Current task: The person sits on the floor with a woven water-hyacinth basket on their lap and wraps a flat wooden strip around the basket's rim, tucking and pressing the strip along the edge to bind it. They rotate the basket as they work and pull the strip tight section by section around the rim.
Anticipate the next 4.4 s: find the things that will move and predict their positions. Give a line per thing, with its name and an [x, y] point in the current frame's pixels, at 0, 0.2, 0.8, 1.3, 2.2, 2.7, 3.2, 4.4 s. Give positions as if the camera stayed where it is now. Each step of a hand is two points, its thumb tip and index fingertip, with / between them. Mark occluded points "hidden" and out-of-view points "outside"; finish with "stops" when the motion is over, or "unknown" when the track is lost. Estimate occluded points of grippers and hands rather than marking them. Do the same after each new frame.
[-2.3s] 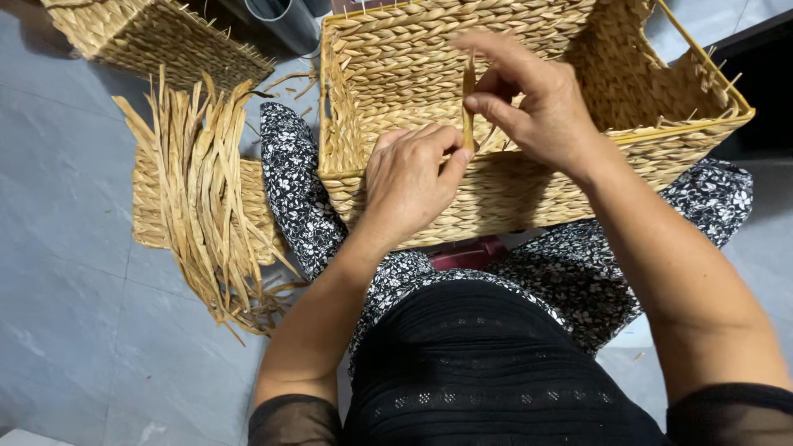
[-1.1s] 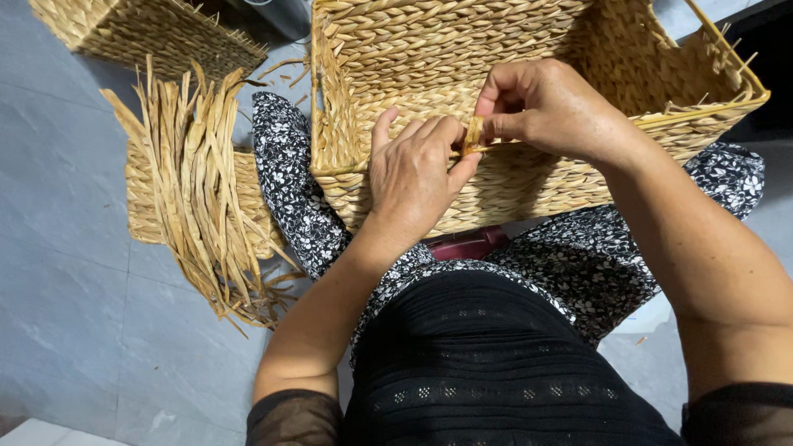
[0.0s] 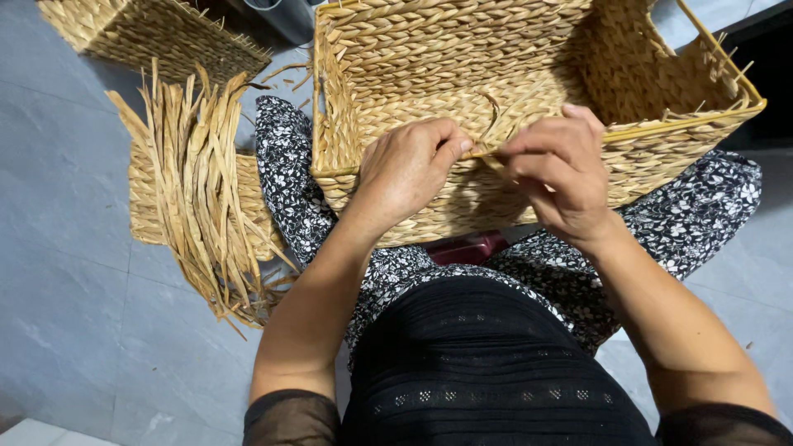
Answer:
large rectangular woven basket with yellow rim: [514, 105] [518, 107] [532, 109] [494, 126] [503, 121] [496, 124] [506, 116] [490, 92]
short flat tan binding strip: [493, 164] [503, 178] [509, 172] [458, 138] [462, 149] [464, 167] [473, 161] [461, 121]
left hand: [467, 139]/[455, 148] [473, 141]/[462, 149] [482, 162]/[485, 152] [459, 171]/[444, 169] [467, 173]/[453, 150] [456, 160]/[445, 158] [462, 147]/[448, 151] [463, 140]/[452, 132]
right hand: [504, 171]/[508, 171] [512, 180]/[512, 171] [529, 192]/[522, 189] [464, 122]/[462, 92] [468, 137]/[462, 130] [473, 152]/[466, 141] [483, 171]/[485, 167] [475, 109]/[465, 97]

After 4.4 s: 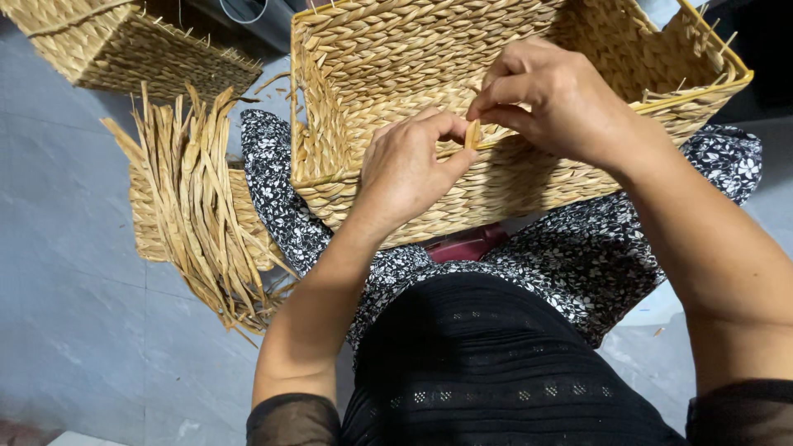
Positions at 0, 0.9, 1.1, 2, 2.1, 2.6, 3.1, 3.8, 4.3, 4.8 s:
large rectangular woven basket with yellow rim: [499, 103] [495, 111] [492, 112] [479, 113] [473, 116] [454, 120] [438, 122] [426, 143] [418, 166] [410, 177]
short flat tan binding strip: [472, 133] [469, 153] [471, 153] [466, 162] [462, 165] [440, 171] [421, 174] [393, 196] [407, 353] [412, 379]
left hand: [475, 152]/[463, 144] [471, 166]/[454, 150] [461, 153]/[450, 155] [447, 149]/[443, 141] [439, 166]/[438, 152] [418, 175]/[426, 159] [421, 174]/[420, 166] [373, 190]/[384, 190] [402, 344]/[408, 334] [403, 371]/[411, 362]
right hand: [485, 121]/[474, 110] [487, 144]/[486, 137] [477, 151]/[478, 142] [470, 175]/[481, 171] [476, 177]/[480, 173] [456, 176]/[447, 178] [439, 175]/[439, 166] [693, 134]/[733, 95] outside [448, 118]/[418, 118]

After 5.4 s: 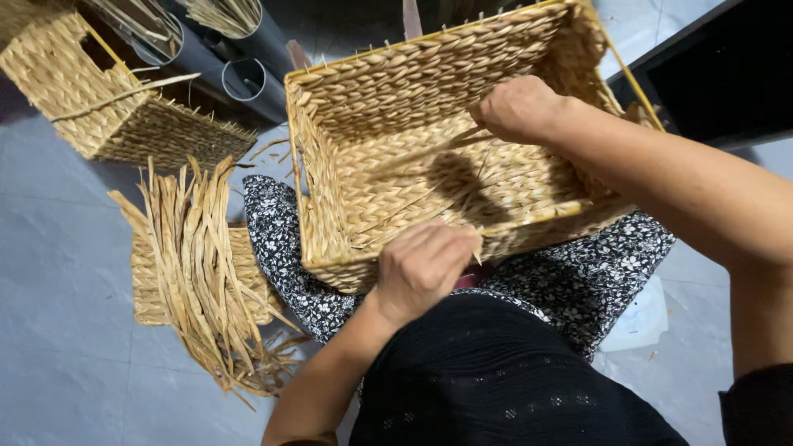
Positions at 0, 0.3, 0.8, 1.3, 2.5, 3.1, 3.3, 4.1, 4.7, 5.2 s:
large rectangular woven basket with yellow rim: [465, 149] [447, 156] [446, 156] [406, 157] [399, 163] [400, 149] [399, 146] [393, 142] [388, 148] [386, 154]
short flat tan binding strip: [477, 251] [453, 209] [433, 211] [389, 208] [391, 214] [391, 193] [394, 181] [388, 166] hidden hidden
long flat pale binding strip: [440, 146] [486, 67] [637, 162] [495, 188] [476, 183] [465, 167] [470, 147] [449, 185] [372, 109] [372, 105]
thin brown straw strip: [434, 151] [410, 148] stops
left hand: [474, 244]/[475, 239] [449, 210]/[454, 204] [430, 211]/[435, 206] [380, 208]/[387, 193] [384, 196]/[383, 180] [386, 185]/[383, 179] [389, 186]/[383, 180] [382, 172]/[375, 173] [382, 185]/[374, 181] [380, 176]/[375, 181]
right hand: [475, 115]/[490, 117] [504, 80]/[503, 77] [601, 171]/[611, 161] [468, 196]/[465, 188] [480, 195]/[473, 194] [401, 204]/[401, 193] [403, 172]/[409, 167] [495, 215]/[491, 179] [446, 73]/[425, 80] unknown

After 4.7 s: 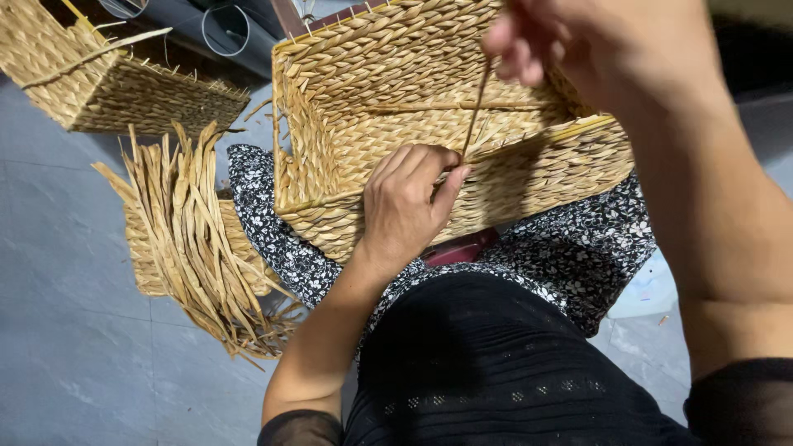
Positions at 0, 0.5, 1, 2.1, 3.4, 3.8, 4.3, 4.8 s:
large rectangular woven basket with yellow rim: [468, 124] [461, 129] [460, 131] [457, 137] [455, 134] [455, 134] [457, 137] [455, 143]
long flat pale binding strip: [482, 87] [459, 72] [472, 52] [460, 80] [448, 88] [448, 89] [450, 93] [444, 100]
left hand: [460, 168]/[451, 163] [455, 156]/[446, 160] [447, 157]/[436, 161] [450, 179]/[435, 165] [445, 169]/[434, 165] [445, 174]/[435, 167] [450, 183]/[436, 170] [445, 176]/[434, 172]

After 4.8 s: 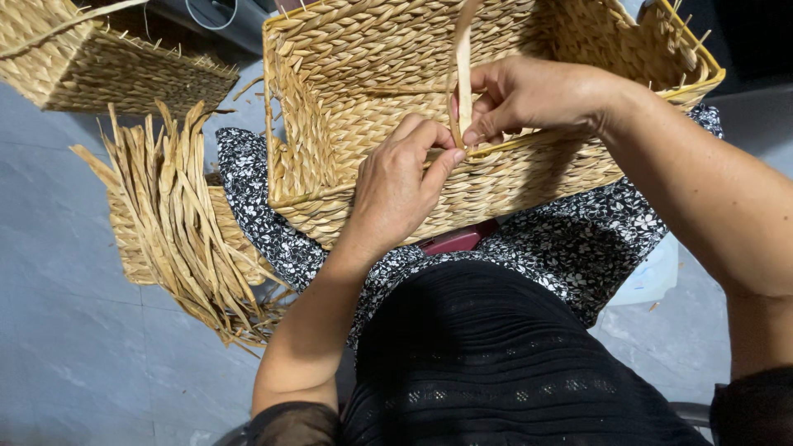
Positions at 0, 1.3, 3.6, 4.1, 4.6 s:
large rectangular woven basket with yellow rim: [473, 114] [469, 113] [457, 111] [454, 115] [451, 116]
long flat pale binding strip: [461, 64] [449, 65] [479, 54] [454, 60] [453, 64]
left hand: [460, 153]/[447, 148] [453, 145]/[443, 151] [454, 136]/[441, 140] [446, 137]/[434, 141] [444, 162]/[429, 140]
right hand: [467, 142]/[451, 126] [462, 161]/[480, 161] outside/[498, 2] [448, 36]/[449, 64] [442, 48]/[442, 73]

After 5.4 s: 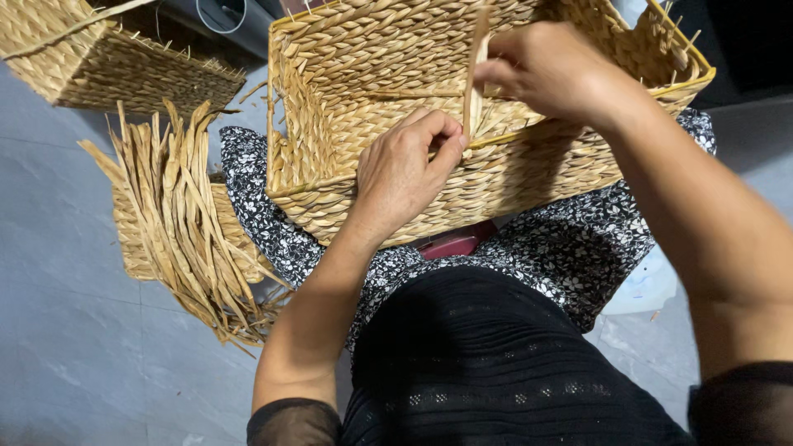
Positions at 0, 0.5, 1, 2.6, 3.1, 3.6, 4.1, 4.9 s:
large rectangular woven basket with yellow rim: [471, 111] [469, 110] [468, 112] [459, 114] [456, 118] stops
long flat pale binding strip: [477, 64] [457, 88] [514, 280] [503, 54] [502, 58] [491, 61] [493, 59] [474, 66]
left hand: [461, 139]/[452, 144] [460, 137]/[449, 140] [461, 136]/[450, 141] [465, 143]/[460, 137] [477, 155]/[466, 146] [466, 160]/[455, 136] [471, 155]/[457, 145] [466, 159]/[456, 150]
right hand: [476, 70]/[485, 66] [468, 187]/[472, 178] [478, 205]/[460, 193] outside/[505, 11] outside/[489, 33] [475, 20]/[472, 60] [475, 90]/[477, 94] [474, 131]/[457, 117]

